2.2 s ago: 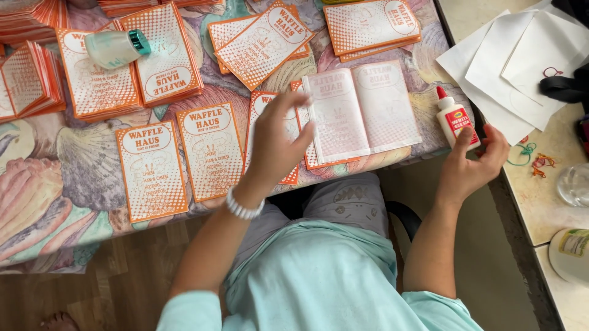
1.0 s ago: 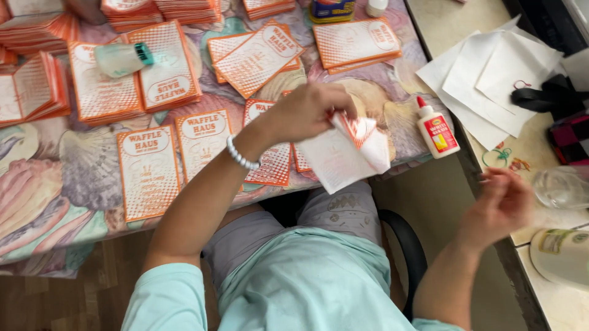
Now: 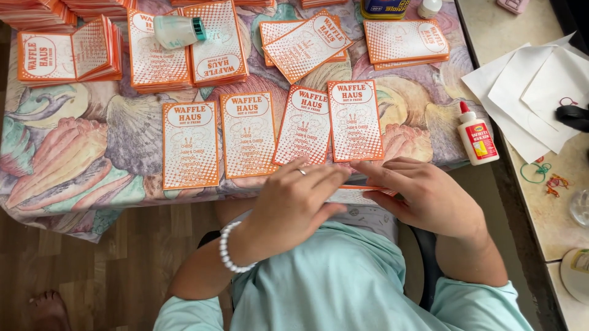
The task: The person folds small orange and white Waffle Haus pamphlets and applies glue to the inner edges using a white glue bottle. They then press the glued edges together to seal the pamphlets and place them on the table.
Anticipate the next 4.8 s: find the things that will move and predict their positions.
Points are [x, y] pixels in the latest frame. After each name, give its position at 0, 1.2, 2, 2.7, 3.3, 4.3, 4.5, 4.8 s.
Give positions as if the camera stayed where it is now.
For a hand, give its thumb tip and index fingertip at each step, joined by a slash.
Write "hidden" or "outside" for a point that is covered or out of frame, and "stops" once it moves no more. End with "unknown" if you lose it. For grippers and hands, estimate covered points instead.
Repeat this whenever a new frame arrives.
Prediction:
orange and white Waffle Haus pamphlet: [357, 194] [359, 197] [326, 175] [348, 184] [362, 178] [365, 181] [365, 181] [350, 179]
left hand: [344, 202]/[348, 176] [341, 175]/[338, 174] [305, 167]/[305, 165] [330, 190]/[319, 157] [314, 167]/[312, 168] [314, 164]/[312, 161] [316, 164]/[314, 161] [326, 165]/[326, 163]
right hand: [369, 190]/[356, 160] [388, 182]/[449, 131] [442, 146]/[430, 155] [372, 164]/[373, 167] [409, 166]/[442, 129] [416, 162]/[462, 128] [415, 161]/[456, 126] [362, 174]/[376, 146]

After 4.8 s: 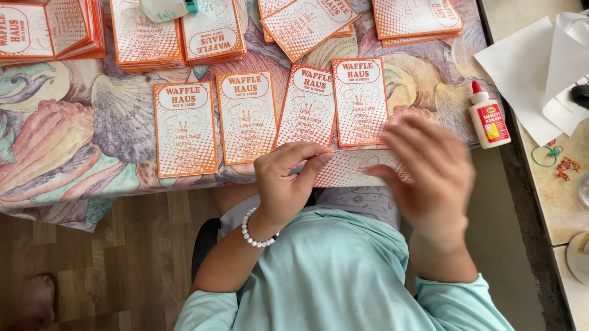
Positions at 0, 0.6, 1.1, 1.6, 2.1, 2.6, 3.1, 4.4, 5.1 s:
orange and white Waffle Haus pamphlet: [354, 168] [353, 161] [354, 173] [333, 178] [315, 168] [351, 143] [437, 96] stops
orange and white Waffle Haus pamphlet: [361, 102] [361, 102] [361, 102] [361, 102] [361, 102] [361, 102] [361, 102] [372, 96] [369, 104]
left hand: [327, 153]/[328, 151] [310, 148]/[308, 147] [297, 158]/[293, 155] [326, 163]/[325, 165] [264, 158]/[262, 158] [286, 146]/[283, 144] [377, 160]/[377, 133] [323, 134]/[303, 101] [336, 176]/[329, 144]
right hand: [367, 163]/[383, 132] [403, 142]/[404, 147] [410, 158]/[437, 130] [344, 168]/[348, 157] [459, 143]/[455, 150] [359, 180]/[353, 174] [453, 89]/[470, 63] [403, 129]/[406, 127] [482, 123]/[491, 96]

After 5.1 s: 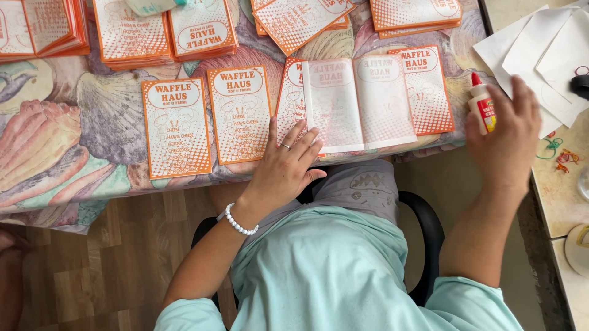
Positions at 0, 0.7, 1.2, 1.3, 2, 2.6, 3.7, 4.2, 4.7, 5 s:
white glue bottle with red cap: [483, 110] [567, 112] [493, 123] [471, 127] [381, 125] [382, 128] [400, 128] [431, 129] [456, 129] [474, 128]
orange and white Waffle Haus pamphlet: [359, 104] [335, 109] [313, 119] [315, 122] [332, 108] [340, 105] [339, 104] [353, 101] [366, 97] [368, 99]
left hand: [328, 175]/[321, 143] [327, 177]/[319, 157] [332, 181]/[323, 155] [332, 179]/[325, 154] [329, 176]/[333, 150] [325, 171]/[335, 152] [319, 164]/[329, 154] stops
right hand: [474, 119]/[483, 92] [539, 118]/[562, 105] unknown

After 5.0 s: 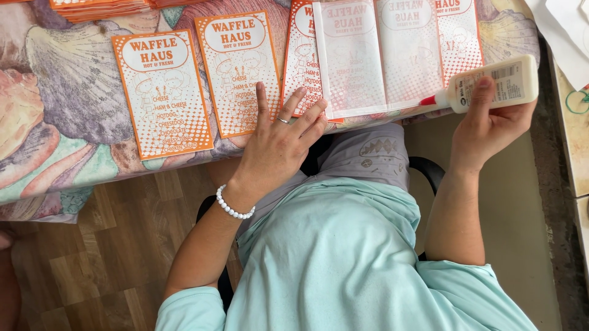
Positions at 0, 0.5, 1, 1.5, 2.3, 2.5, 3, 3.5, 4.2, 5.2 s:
white glue bottle with red cap: [490, 86] [524, 87] [391, 72] [370, 63] [361, 31] [360, 20] outside outside [518, 63] [524, 105]
orange and white Waffle Haus pamphlet: [379, 54] [379, 53] [371, 57] [354, 28] [346, 96] [343, 92] [344, 75] [351, 75] [339, 63] [400, 180]
left hand: [309, 136]/[324, 120] [309, 131]/[321, 121] [309, 137]/[321, 124] [312, 134]/[323, 123] [303, 143]/[315, 132] [305, 143]/[316, 132] [306, 144]/[316, 131] [305, 146]/[315, 135] [334, 43]/outside [340, 128]/[368, 144]
right hand: [489, 79]/[503, 77] [530, 78]/[541, 82] [374, 77]/[400, 61] [353, 66]/[372, 50] [340, 29]/[363, 27] [341, 18]/[363, 15] outside outside [533, 59]/[547, 69] [445, 117]/[424, 75]

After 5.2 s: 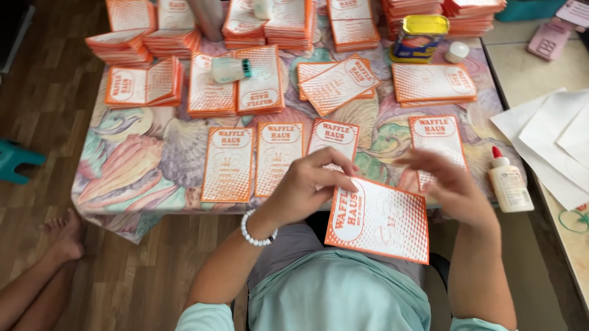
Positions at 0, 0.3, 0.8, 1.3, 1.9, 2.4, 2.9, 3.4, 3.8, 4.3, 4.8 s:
orange and white Waffle Haus pamphlet: [379, 221] [357, 233] [350, 205] [341, 220] [330, 223] [334, 220] [335, 221] [357, 208] [363, 209] [366, 207] [367, 190]
left hand: [341, 181]/[355, 191] [312, 228]/[332, 221] [329, 213]/[317, 218] [329, 211]/[324, 194] [327, 218]/[326, 221] [302, 207]/[300, 204] [342, 220]/[330, 199] [302, 196]/[304, 192] [306, 193]/[305, 189] [308, 192]/[308, 190] [325, 193]/[321, 171]
right hand: [427, 187]/[412, 157] [382, 217]/[363, 189] [400, 223]/[437, 136] [365, 213]/[402, 165] [333, 216]/[340, 214] [395, 214]/[403, 182] [346, 213]/[357, 170] [416, 190]/[441, 159] [422, 191]/[453, 164] [422, 188]/[452, 161] [401, 165]/[413, 143]

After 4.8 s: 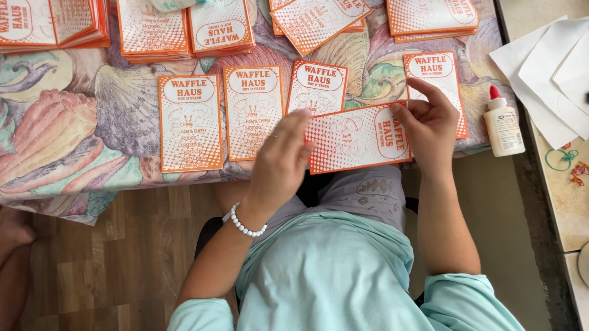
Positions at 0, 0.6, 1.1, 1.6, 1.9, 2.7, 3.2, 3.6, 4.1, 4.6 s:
orange and white Waffle Haus pamphlet: [359, 137] [362, 121] [345, 121] [347, 118] [347, 121] [436, 103] [434, 89] stops
orange and white Waffle Haus pamphlet: [317, 94] [317, 94] [317, 94] [317, 94] [317, 94] [311, 118] [312, 110] [352, 120] [327, 112] [338, 114]
left hand: [313, 142]/[307, 116] [337, 174]/[327, 129] [332, 174]/[324, 131] [328, 174]/[322, 132] [331, 165]/[319, 132] [325, 174]/[324, 144] [331, 150]/[327, 150] [343, 125]/[336, 133] [305, 154]/[311, 140] [314, 168]/[311, 145]
right hand: [394, 109]/[409, 82] [333, 141]/[331, 109] [383, 129]/[387, 91] [408, 121]/[418, 81] [443, 126]/[452, 111] [456, 129]/[455, 136] [464, 88]/[476, 76] [369, 154]/[374, 137] [365, 143]/[352, 135] [367, 144]/[361, 127]

